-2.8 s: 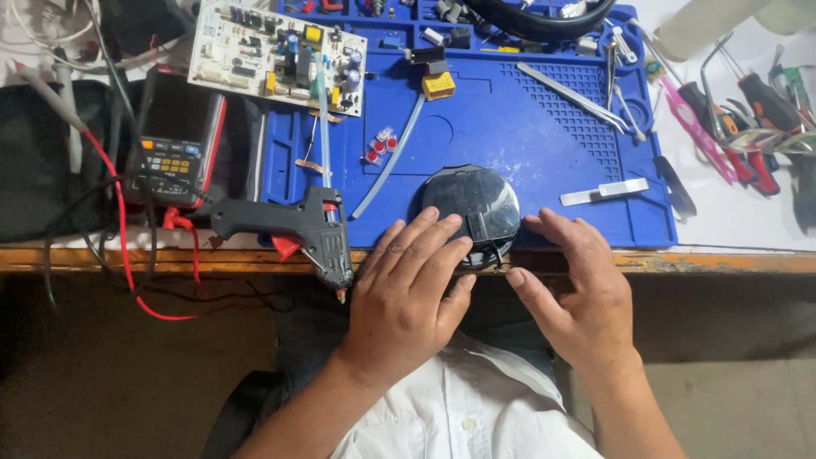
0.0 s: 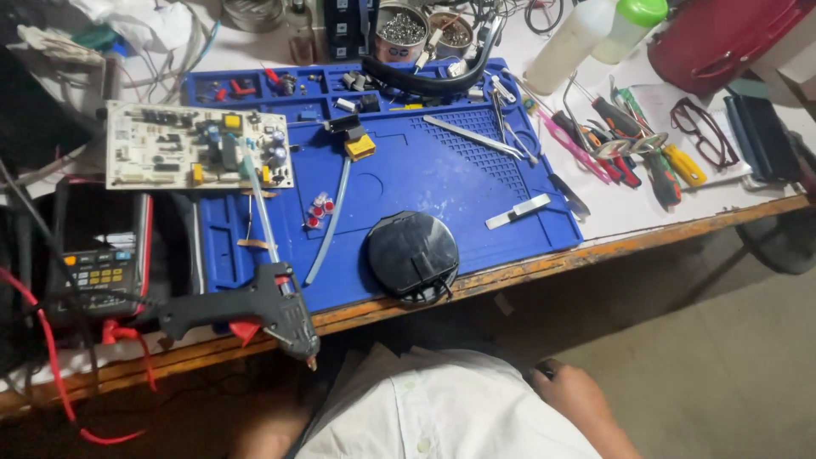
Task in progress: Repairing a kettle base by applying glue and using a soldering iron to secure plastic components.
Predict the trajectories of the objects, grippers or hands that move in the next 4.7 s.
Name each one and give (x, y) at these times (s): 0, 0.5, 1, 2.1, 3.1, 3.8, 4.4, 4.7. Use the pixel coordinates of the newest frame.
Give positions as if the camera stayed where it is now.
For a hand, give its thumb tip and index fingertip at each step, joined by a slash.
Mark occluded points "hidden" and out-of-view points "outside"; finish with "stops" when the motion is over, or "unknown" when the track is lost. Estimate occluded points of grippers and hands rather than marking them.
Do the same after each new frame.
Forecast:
right hand: (532, 374)/(532, 372) (570, 347)/(551, 339) (480, 147)/(463, 120) (452, 222)/(429, 203) (450, 249)/(420, 221) stops

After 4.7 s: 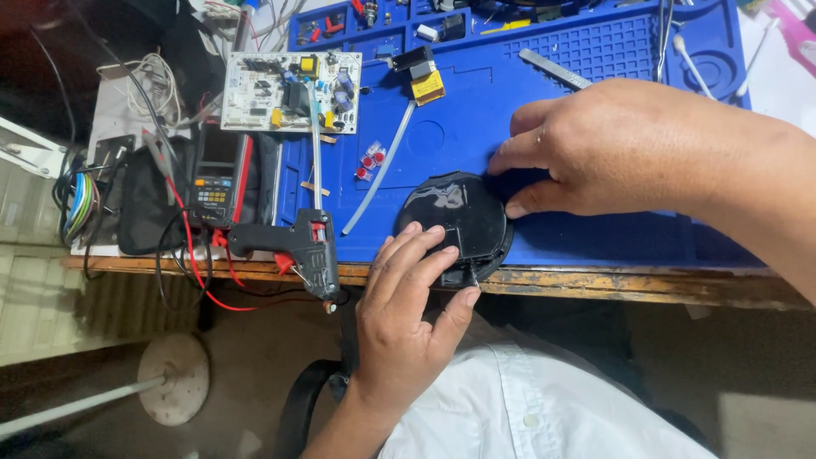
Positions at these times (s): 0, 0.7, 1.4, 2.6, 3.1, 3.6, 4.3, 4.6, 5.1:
small blob of hardened glue: (329, 309) (329, 309) (329, 309) (329, 309) (337, 300) (335, 303) (344, 299) (353, 301) (325, 321)
left hand: (471, 288)/(454, 252) (465, 296)/(446, 251) (305, 399)/(311, 356) (267, 267)/(246, 237) (344, 302)/(337, 296) (341, 308)/(339, 307) (345, 305)/(367, 302) (363, 306)/(353, 309) (320, 326)/(345, 337)
right hand: (520, 210)/(497, 169) (521, 209)/(496, 164) (538, 189)/(516, 152) (568, 140)/(546, 110) (558, 141)/(534, 115) (553, 151)/(531, 119) (565, 148)/(538, 115) (568, 146)/(541, 113) (561, 145)/(539, 114)

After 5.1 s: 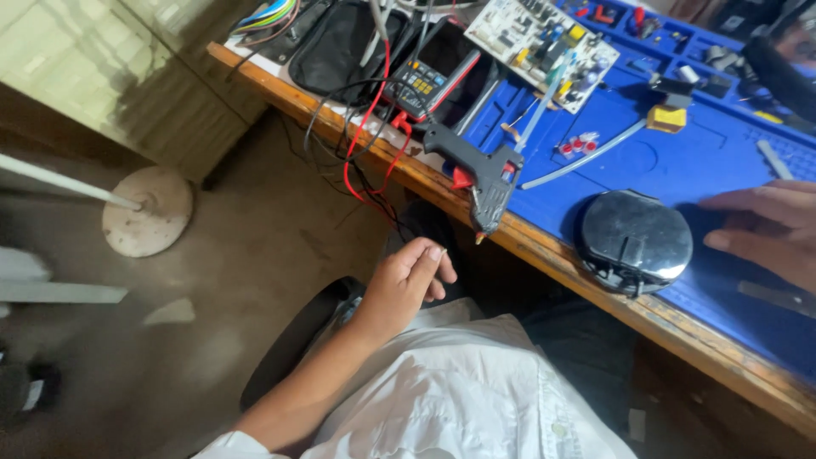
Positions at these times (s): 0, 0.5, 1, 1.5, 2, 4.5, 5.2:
small blob of hardened glue: (442, 250) (558, 314) hidden hidden hidden hidden (625, 276)
left hand: (436, 251)/(446, 273) (564, 316)/(572, 302) (605, 248)/(610, 282) (599, 249)/(611, 281) (604, 251)/(611, 283) (448, 287)/(444, 292) (460, 270)/(460, 268)
right hand: (712, 234)/(706, 199) (723, 230)/(711, 195) (708, 232)/(702, 194) (704, 236)/(698, 196) (703, 237)/(697, 195) outside outside

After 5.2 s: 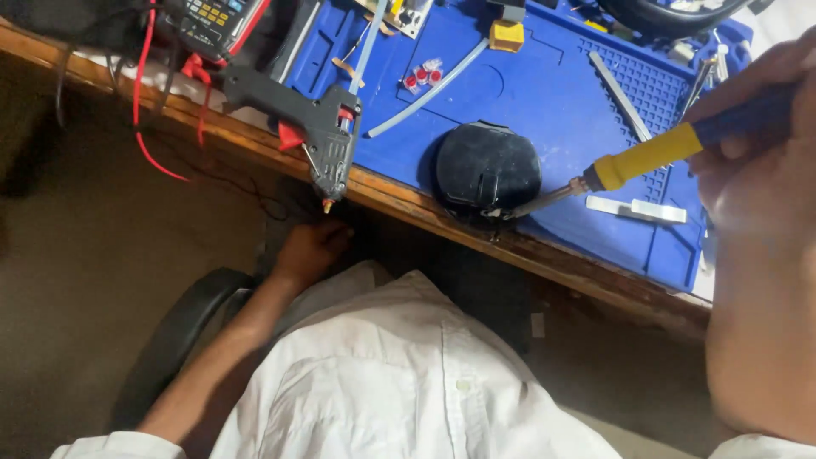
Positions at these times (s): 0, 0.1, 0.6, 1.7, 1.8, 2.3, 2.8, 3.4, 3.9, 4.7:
soldering iron with yellow and blue handle: (669, 147) (655, 155) (654, 152) (652, 153) (650, 157) (647, 166) (640, 166) (638, 170) (639, 169) (636, 175)
left hand: (348, 236)/(349, 234) (347, 236)/(344, 241) (347, 237)/(347, 240) (382, 263)/(374, 266) (418, 290)/(394, 288) (497, 253)/(479, 182) (493, 244)/(476, 176) stops
right hand: (814, 56)/(752, 92) (804, 61)/(739, 98) (796, 76)/(719, 110) (747, 79)/(707, 108) (748, 86)/(699, 116) (778, 90)/(703, 126) (781, 94)/(729, 111) (771, 100)/(728, 115) (772, 103)/(721, 116) (763, 114)/(724, 124)

